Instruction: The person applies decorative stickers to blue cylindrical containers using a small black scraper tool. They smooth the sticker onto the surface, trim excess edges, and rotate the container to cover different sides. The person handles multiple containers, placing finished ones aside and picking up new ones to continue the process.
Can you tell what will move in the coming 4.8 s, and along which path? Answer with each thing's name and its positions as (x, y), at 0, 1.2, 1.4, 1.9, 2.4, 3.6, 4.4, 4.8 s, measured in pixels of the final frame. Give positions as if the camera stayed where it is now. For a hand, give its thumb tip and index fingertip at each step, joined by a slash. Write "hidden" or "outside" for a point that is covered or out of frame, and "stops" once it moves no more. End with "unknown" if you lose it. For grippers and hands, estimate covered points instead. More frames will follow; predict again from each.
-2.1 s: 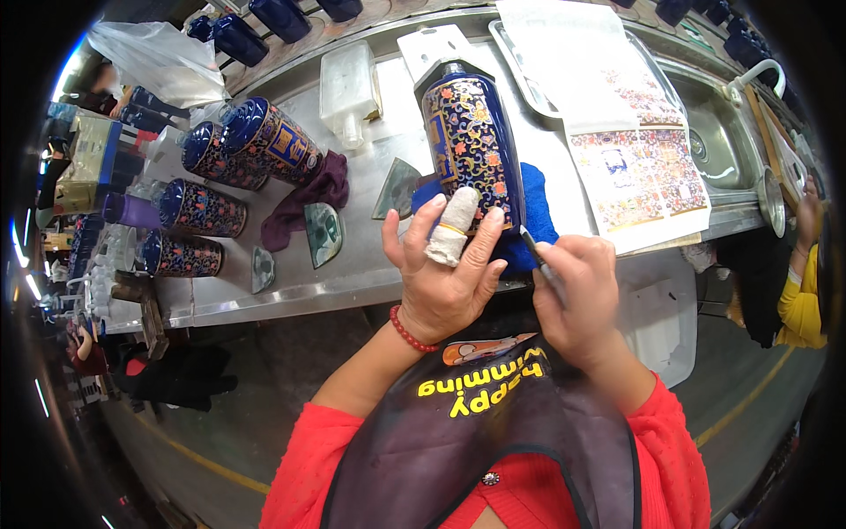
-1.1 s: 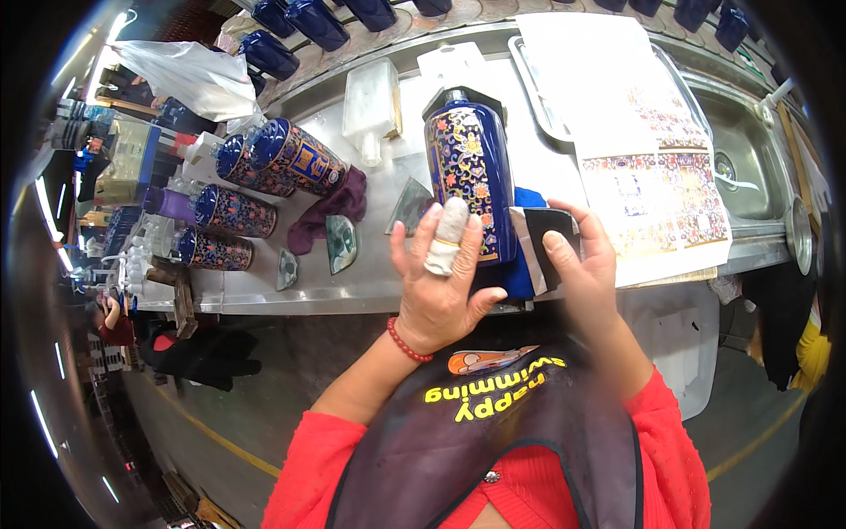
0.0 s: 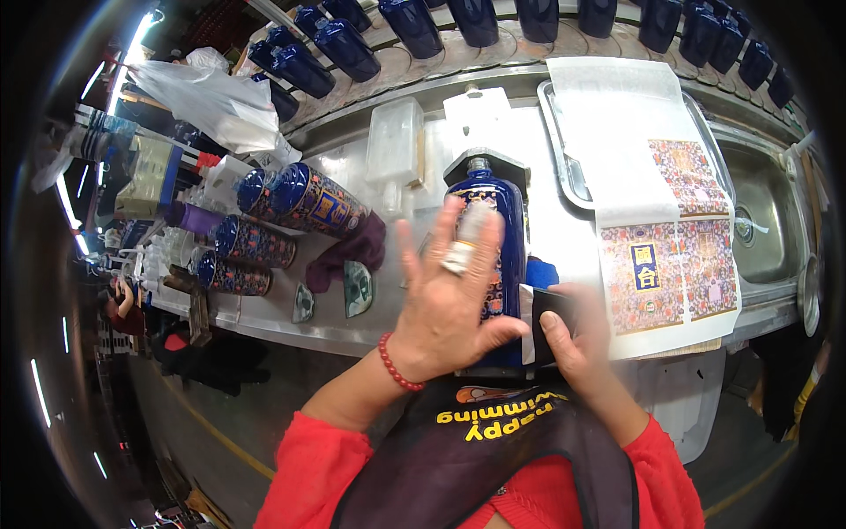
small black scraper with pale edge: (545, 324) (548, 315) (548, 316) (550, 316) (550, 316) (499, 357) (519, 180) (499, 251)
left hand: (530, 332)/(488, 216) (518, 366)/(493, 285) (522, 364)/(504, 289) (511, 369)/(484, 273) (530, 343)/(519, 277) (508, 334)/(456, 259) stops
right hand: (544, 315)/(553, 290) (547, 306)/(551, 281) (548, 305)/(553, 281) (548, 305)/(555, 279) (550, 307)/(558, 281) (514, 334)/(501, 324) (518, 211)/(509, 200) (526, 269)/(512, 261)

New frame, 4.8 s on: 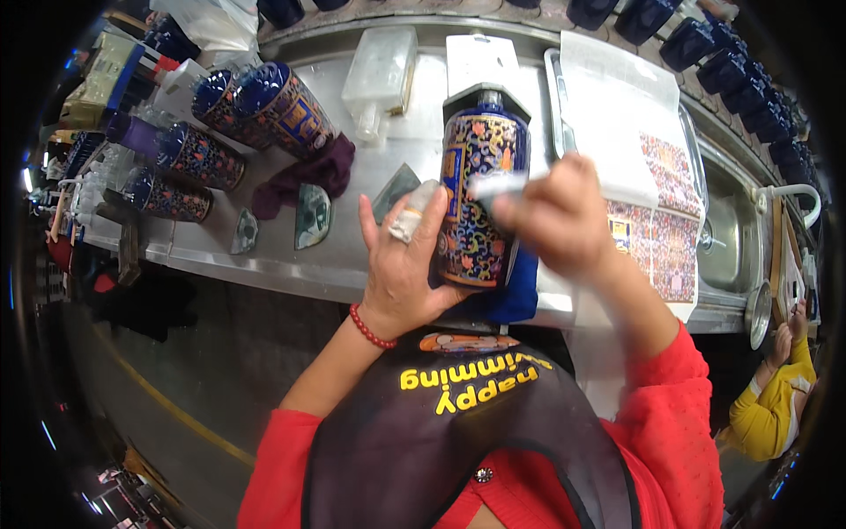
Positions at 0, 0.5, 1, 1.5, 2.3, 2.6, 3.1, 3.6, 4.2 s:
small black scraper with pale edge: (500, 192) (524, 308) (519, 150) (505, 302) (556, 128) (547, 130) (518, 161) (571, 149) (536, 158)
left hand: (480, 286)/(442, 190) (468, 281)/(481, 252) (476, 284)/(438, 200) (477, 285)/(441, 197) (481, 286)/(438, 189) (484, 289)/(436, 189) (488, 290)/(444, 191) (487, 221)/(505, 137) (481, 139)/(503, 99)
right hand: (524, 216)/(514, 204) (528, 313)/(525, 299) (507, 207)/(509, 196) (513, 243)/(500, 230) (527, 175)/(523, 160) (525, 189)/(522, 170) (529, 140)/(530, 135) (577, 139)/(571, 138) (541, 180)/(538, 159)

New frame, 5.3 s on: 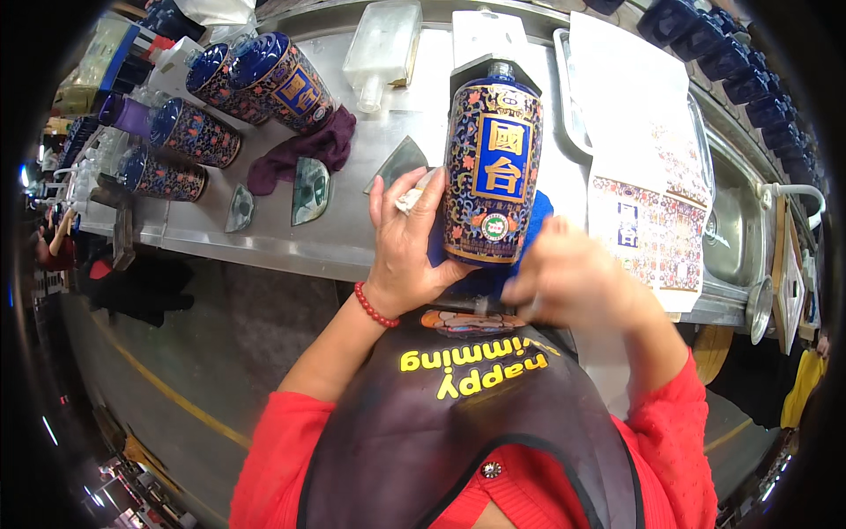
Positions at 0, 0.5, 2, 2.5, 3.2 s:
small black scraper with pale edge: (516, 302) (510, 152) hidden (502, 232) (529, 233)
right hand: (529, 265)/(522, 252) (536, 170)/(532, 154) (514, 266)/(496, 254) (524, 265)/(505, 242) (526, 283)/(512, 262)

